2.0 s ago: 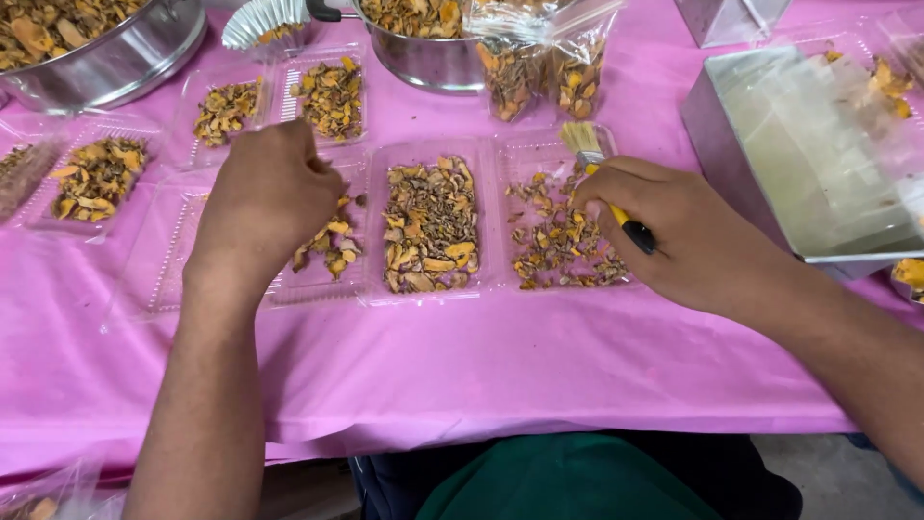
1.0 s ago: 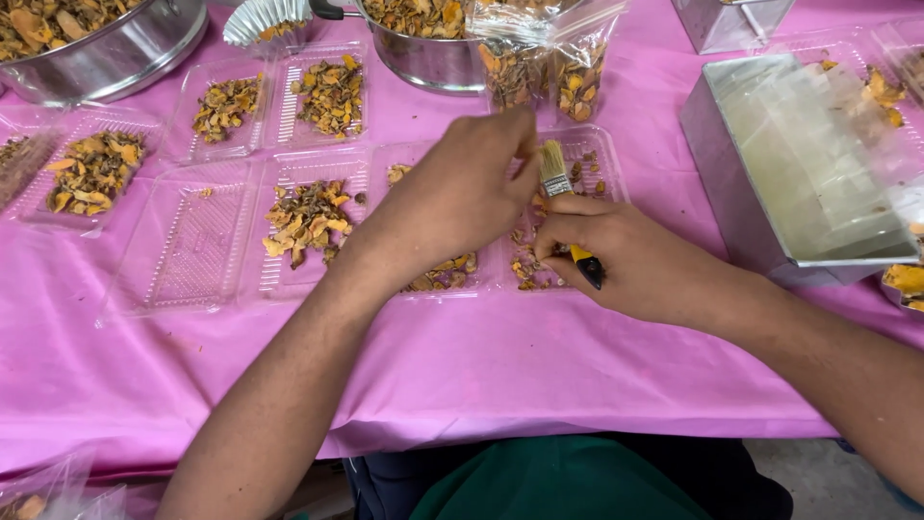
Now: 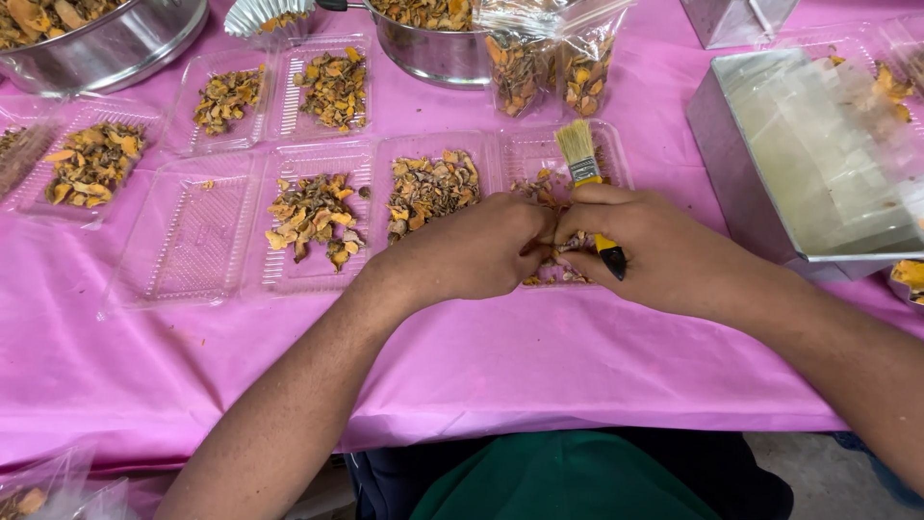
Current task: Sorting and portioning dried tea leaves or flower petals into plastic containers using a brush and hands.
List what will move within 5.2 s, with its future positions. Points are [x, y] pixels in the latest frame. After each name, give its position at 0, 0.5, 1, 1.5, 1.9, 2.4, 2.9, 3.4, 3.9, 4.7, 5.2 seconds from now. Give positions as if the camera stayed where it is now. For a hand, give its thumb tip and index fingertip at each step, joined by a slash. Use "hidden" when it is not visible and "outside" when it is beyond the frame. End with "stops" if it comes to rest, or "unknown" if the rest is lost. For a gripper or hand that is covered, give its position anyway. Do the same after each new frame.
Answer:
yellow-handled paintbrush: [592, 199] [587, 201] [614, 187] [631, 166] [630, 205] [628, 211] [603, 182] [631, 178] [666, 170] [628, 162] [622, 172]
small dried orange-brown slice: hidden hidden [565, 216] [541, 180] [521, 151] [528, 170] [564, 198] [578, 189] [554, 171] hidden hidden
left hand: [536, 251]/[529, 269] [535, 254]/[538, 260] [551, 227]/[552, 233] [537, 198]/[534, 204] [517, 165]/[523, 172] [524, 165]/[523, 172] [557, 202]/[544, 216] [571, 193]/[566, 209] [540, 191]/[530, 195] [457, 158]/[444, 118] [342, 176]/[301, 153]
right hand: [560, 263]/[555, 254] [560, 259]/[557, 252] [582, 233]/[574, 224] [615, 177]/[575, 128] [647, 206]/[591, 186] [650, 224]/[589, 194] [580, 202]/[570, 202] [591, 184]/[587, 182] [654, 157]/[650, 156] [610, 180]/[583, 177] [637, 234]/[568, 200]

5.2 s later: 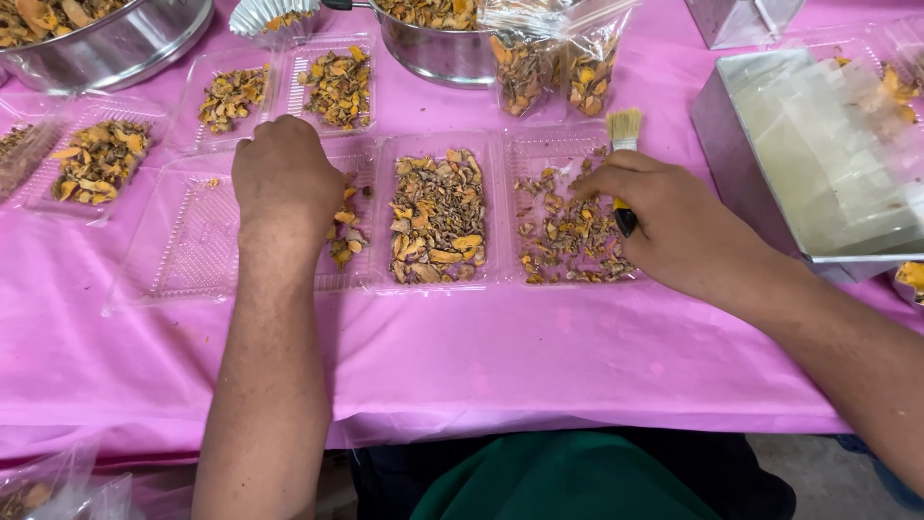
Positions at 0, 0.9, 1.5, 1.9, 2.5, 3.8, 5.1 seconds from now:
yellow-handled paintbrush: [624, 173] [620, 181] [622, 175] [631, 175] [615, 183] [690, 182] [609, 178]
small dried orange-brown slice: hidden hidden [578, 217] [575, 214] [572, 221] [540, 172] hidden
left hand: [345, 175]/[304, 153] [534, 195]/[530, 203] [563, 225]/[563, 237] [553, 226]/[554, 228] [554, 231]/[551, 233] [537, 182]/[552, 181] [528, 222]/[536, 224]
right hand: [638, 235]/[570, 201] [600, 226]/[590, 228] [593, 221]/[588, 220] [598, 212]/[595, 212] [583, 222]/[577, 219] [706, 169]/[664, 158] [593, 242]/[583, 237]

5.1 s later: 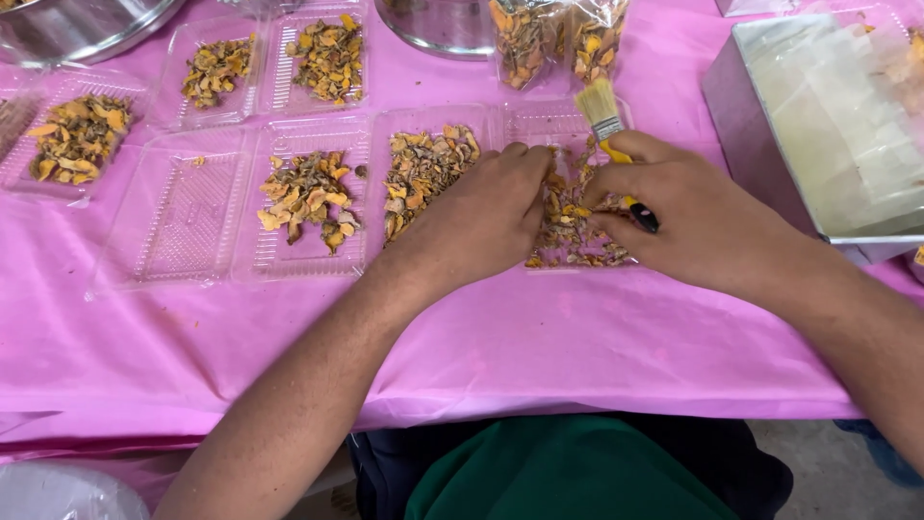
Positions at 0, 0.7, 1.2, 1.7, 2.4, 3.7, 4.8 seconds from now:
yellow-handled paintbrush: [616, 153] [614, 160] [625, 161] [626, 162] [684, 180] [652, 152] [662, 134]
small dried orange-brown slice: hidden [577, 210] [579, 187] [578, 187] [542, 144] [568, 155] [512, 120]
left hand: [530, 201]/[538, 203] [537, 201]/[543, 207] [559, 193]/[559, 208] [562, 199]/[559, 206] [530, 151]/[516, 168] [550, 173]/[540, 183] [501, 149]/[498, 149]
right hand: [598, 222]/[587, 217] [589, 222]/[574, 210] [594, 193]/[587, 187] [589, 195]/[584, 188] [706, 164]/[659, 165] [620, 148]/[611, 140] [637, 155]/[604, 151]

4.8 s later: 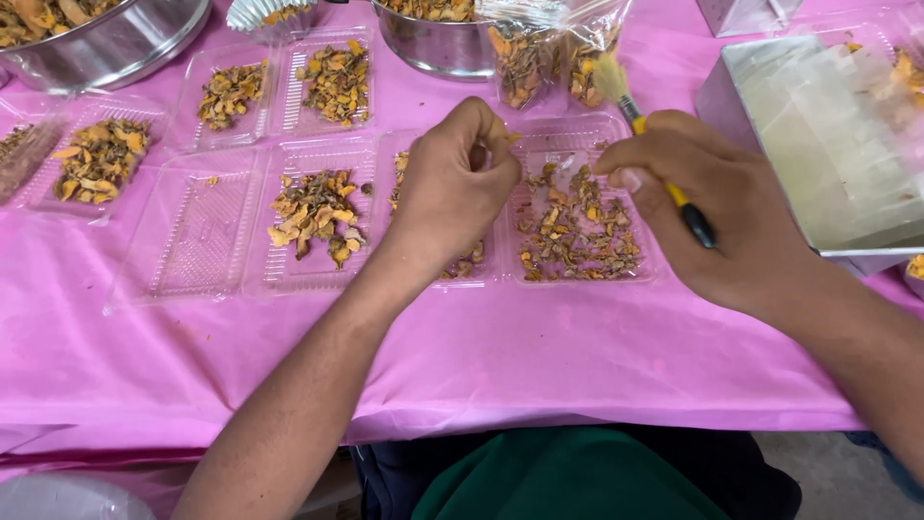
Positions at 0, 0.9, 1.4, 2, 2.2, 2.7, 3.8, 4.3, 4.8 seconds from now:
yellow-handled paintbrush: [654, 152] [631, 162] [659, 122] [665, 131] [653, 105] [626, 125] [621, 85] [620, 99] [620, 100]
left hand: [502, 165]/[499, 166] [328, 198]/[336, 204] [539, 145]/[578, 139] [535, 198]/[540, 186] [528, 197]/[537, 183] [519, 202]/[533, 177] [547, 135]/[558, 149] [561, 125]/[569, 137] [557, 137]/[564, 146]
right hand: [631, 172]/[600, 168] [621, 185]/[592, 195] [639, 112]/[625, 111] [651, 149]/[633, 133] [642, 131]/[613, 119] [613, 175]/[608, 173] [581, 123]/[579, 115] [574, 128]/[572, 112] [572, 135]/[573, 121]

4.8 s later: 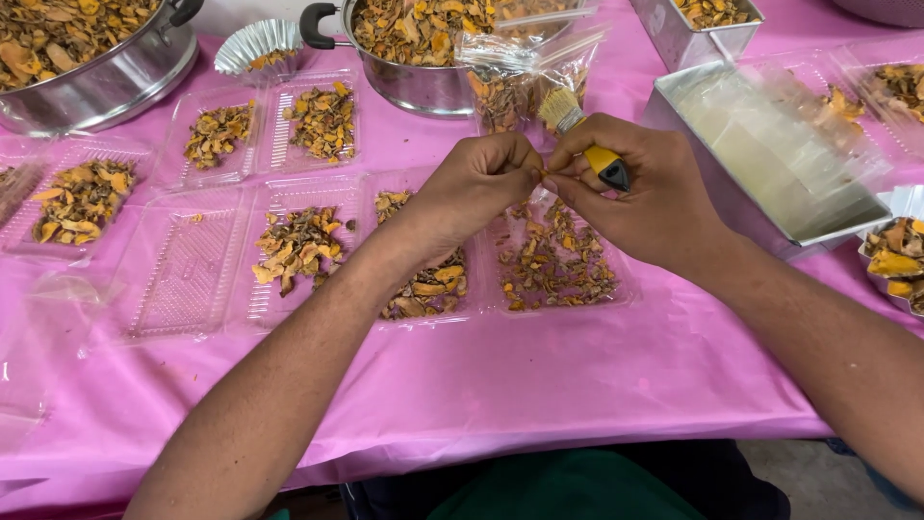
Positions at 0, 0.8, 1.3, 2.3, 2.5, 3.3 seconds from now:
yellow-handled paintbrush: [589, 144] [604, 176] [596, 188] [581, 150] [599, 144] [587, 150]
small dried orange-brown slice: [543, 170] [498, 138] [503, 140] [542, 170] [547, 157] [545, 160]
left hand: [534, 177]/[541, 185] [499, 150]/[473, 155] [505, 144]/[493, 152] [535, 175]/[518, 183] [537, 163]/[541, 168] [534, 168]/[536, 176]
right hand: [548, 175]/[548, 164] [628, 192]/[578, 164] [608, 203]/[563, 176] [560, 179]/[546, 168] [569, 156]/[562, 153] [557, 172]/[556, 168]

